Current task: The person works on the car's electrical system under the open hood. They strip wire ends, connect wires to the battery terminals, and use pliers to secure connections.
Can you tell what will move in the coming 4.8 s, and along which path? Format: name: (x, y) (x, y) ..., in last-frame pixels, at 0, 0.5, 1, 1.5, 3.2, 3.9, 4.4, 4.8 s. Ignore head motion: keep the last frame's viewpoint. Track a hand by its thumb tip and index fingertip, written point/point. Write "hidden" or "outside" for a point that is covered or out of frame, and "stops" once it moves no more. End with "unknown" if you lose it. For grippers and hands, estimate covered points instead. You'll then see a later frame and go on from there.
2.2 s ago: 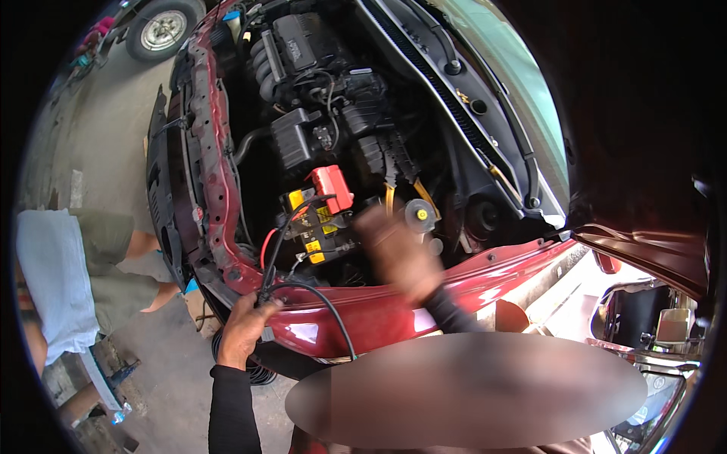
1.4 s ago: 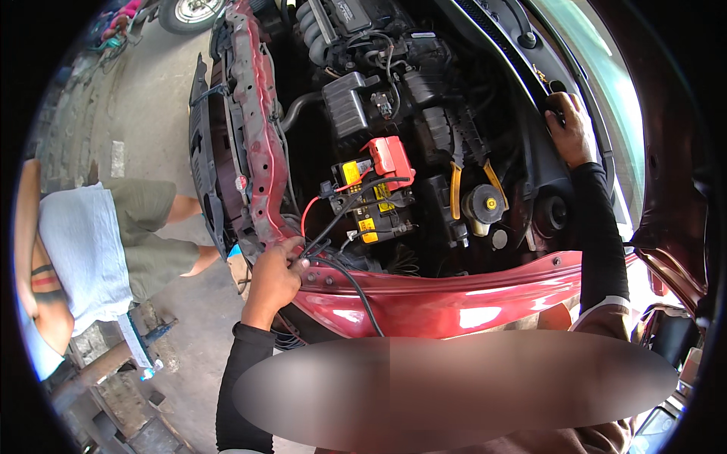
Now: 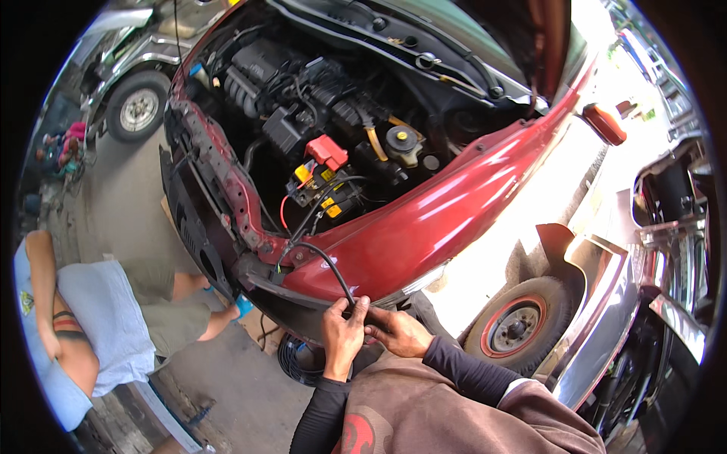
black electrical tape roll: (376, 321) hidden hidden hidden (444, 315) (435, 320) (439, 326) (436, 331)
left hand: (362, 298)/(359, 307) (378, 308)/(378, 295) (391, 277)/(386, 267) (391, 284)/(387, 283) (408, 313)/(406, 306) (403, 321)/(398, 314) (406, 326)/(405, 323) (410, 327)/(403, 328)
right hand: (369, 327)/(364, 316) (391, 308)/(383, 298) (402, 276)/(406, 267) (395, 287)/(402, 281) (418, 309)/(427, 310) (414, 315)/(419, 316) (416, 324)/(420, 323) (414, 330)/(421, 330)

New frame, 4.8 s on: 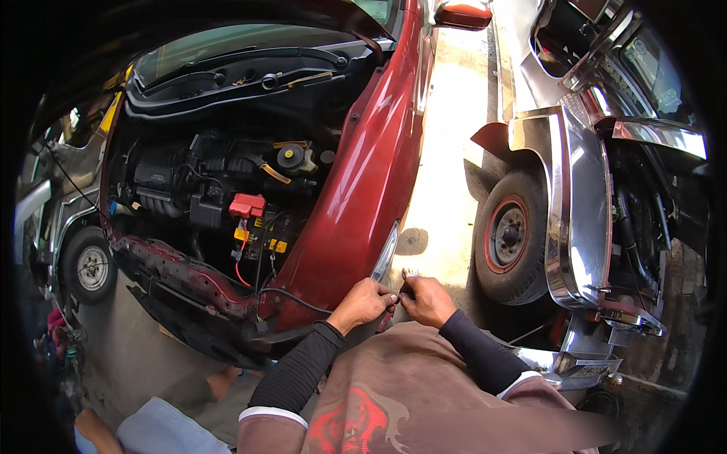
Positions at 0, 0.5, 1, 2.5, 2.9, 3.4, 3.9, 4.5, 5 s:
black corrugated wire harness: (298, 300) (303, 303) (304, 304) hidden (405, 289) (336, 280) (332, 293) (317, 297) (328, 341)
left hand: (397, 298)/(393, 303) (397, 303)/(394, 302) (403, 305)/(401, 314) (388, 271)/(388, 279) (392, 295)/(387, 294) (389, 301)/(382, 305) (404, 303)/(403, 296) (390, 291)/(386, 283) (392, 317)/(391, 316)

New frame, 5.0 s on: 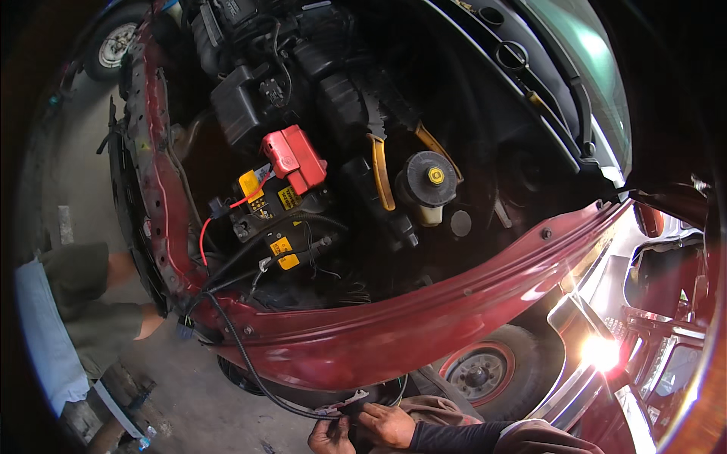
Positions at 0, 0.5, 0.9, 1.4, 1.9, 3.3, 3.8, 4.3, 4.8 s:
black corrugated wire harness: (254, 377) (247, 402) (233, 412) (255, 386) (290, 413) (319, 420) (335, 413) (353, 408) (367, 404)
left hand: (342, 417)/(340, 411) (359, 430)/(355, 426) (346, 431)/(346, 426) (357, 441)/(356, 436) (352, 443)/(355, 435) (394, 433)/(385, 430) (413, 428)/(408, 429) (432, 421)/(424, 420) (461, 400)/(454, 398)
right hand: (364, 433)/(357, 418) (368, 431)/(360, 409) (371, 440)/(364, 430) (387, 438)/(372, 429) (405, 434)/(395, 420) (411, 419)/(394, 423) (417, 416)/(407, 414) (444, 402)/(426, 402) (460, 395)/(441, 396)

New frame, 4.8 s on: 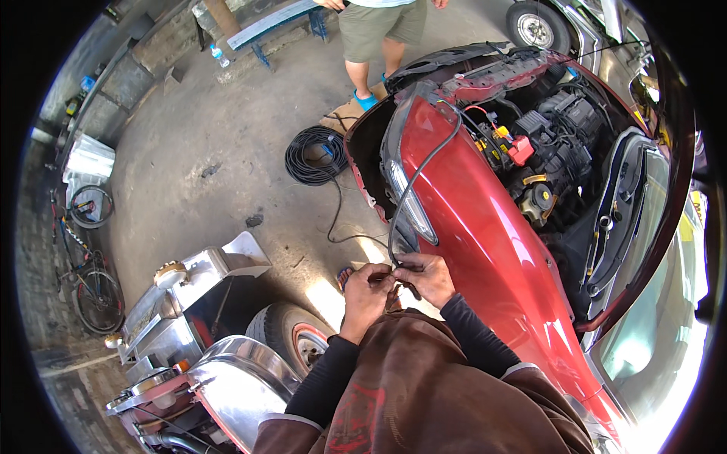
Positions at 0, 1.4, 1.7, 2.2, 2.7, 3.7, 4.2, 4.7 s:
black corrugated wire harness: (411, 182) (418, 195) (412, 217) (411, 219) (414, 234) (412, 251) (411, 254) (420, 228)
left hand: (391, 276)/(389, 271) (398, 300)/(397, 292) (392, 306)/(391, 300) (387, 317)/(385, 306) (385, 332)/(384, 323) (391, 354)/(388, 344) (400, 361)/(398, 349) (439, 330)/(438, 317)
right hand: (398, 272)/(395, 256) (411, 295)/(399, 281) (407, 298)/(398, 287) (400, 310)/(393, 296) (396, 327)/(394, 308) (400, 343)/(392, 328) (407, 347)/(400, 337) (462, 324)/(467, 311)

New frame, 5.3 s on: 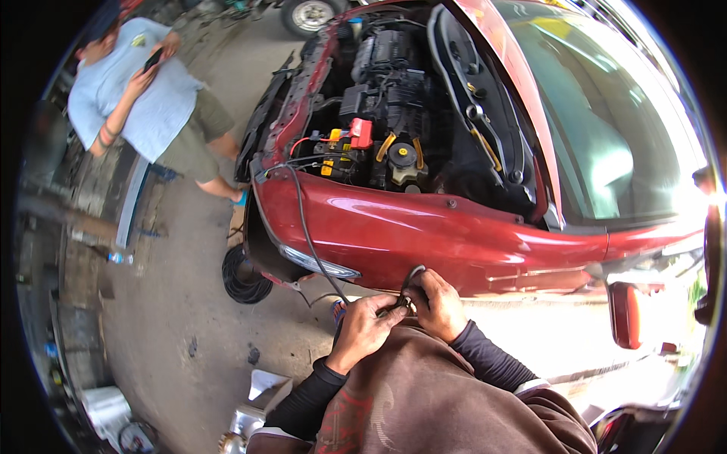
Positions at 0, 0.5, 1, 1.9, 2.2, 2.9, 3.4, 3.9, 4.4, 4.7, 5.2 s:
black corrugated wire harness: (309, 241) (275, 243) (289, 257) (340, 295) (323, 293) (315, 290) (329, 300) (316, 303) (314, 310) (323, 307) (325, 309)
black electrical tape roll: (413, 295) (383, 339) (392, 361) hidden hidden (404, 382) (400, 389) (395, 389) (391, 394) stops
left hand: (406, 309)/(403, 300) (358, 341)/(359, 340) (379, 351)/(371, 351) (394, 377)/(387, 371) (391, 379)/(388, 373) (384, 370)/(382, 368) (379, 384)/(372, 379) (383, 378)/(385, 375) (384, 378)/(391, 367) (375, 379)/(373, 373) (375, 380)/(371, 382)
right hand: (410, 292)/(414, 285) (378, 340)/(383, 336) (384, 361)/(392, 360) (413, 386)/(416, 375) (412, 378)/(413, 377) (392, 376)/(392, 375) (391, 383)/(390, 381) (390, 383)/(393, 381) (390, 387)/(393, 387) (385, 386)/(388, 386) (389, 390)/(390, 389)

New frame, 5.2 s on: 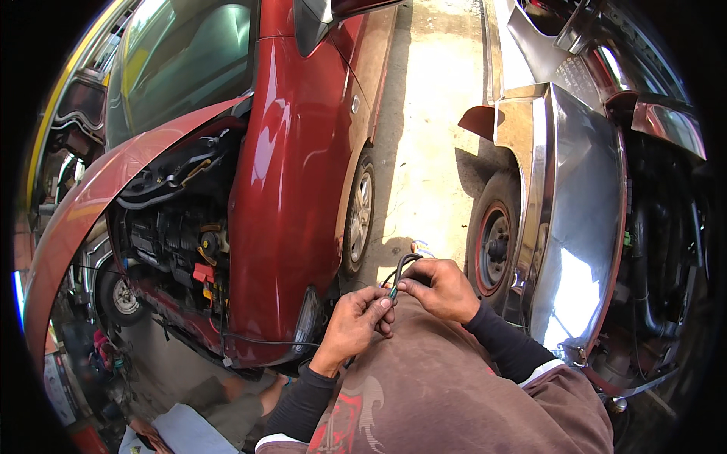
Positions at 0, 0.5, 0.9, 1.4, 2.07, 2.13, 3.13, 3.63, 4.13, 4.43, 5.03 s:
black corrugated wire harness: (295, 343) (372, 237) (386, 236) (395, 238) (389, 227) (388, 226) (370, 216) (401, 227) (396, 232) (387, 208) (432, 260)
black electrical tape roll: (416, 277) (419, 278) (425, 275) (428, 275) (430, 271) (429, 270) (426, 267) (433, 268) (436, 267) (437, 274) (429, 271)
left hand: (388, 297)/(396, 299) (403, 296)/(399, 290) (409, 293)/(401, 287) (412, 292)/(407, 291) (415, 288)/(409, 283) (415, 286)/(408, 282) (413, 280)/(401, 279) (416, 283)/(409, 276) (426, 284)/(421, 282) (422, 284)/(413, 284) (418, 287)/(410, 282)
right hand: (403, 283)/(406, 280) (411, 285)/(421, 281) (415, 289)/(426, 286) (412, 288)/(420, 286) (419, 285)/(424, 288) (419, 285)/(425, 288) (412, 274)/(418, 278) (415, 274)/(422, 279) (422, 269)/(426, 275) (424, 279)/(433, 282) (422, 284)/(429, 288)

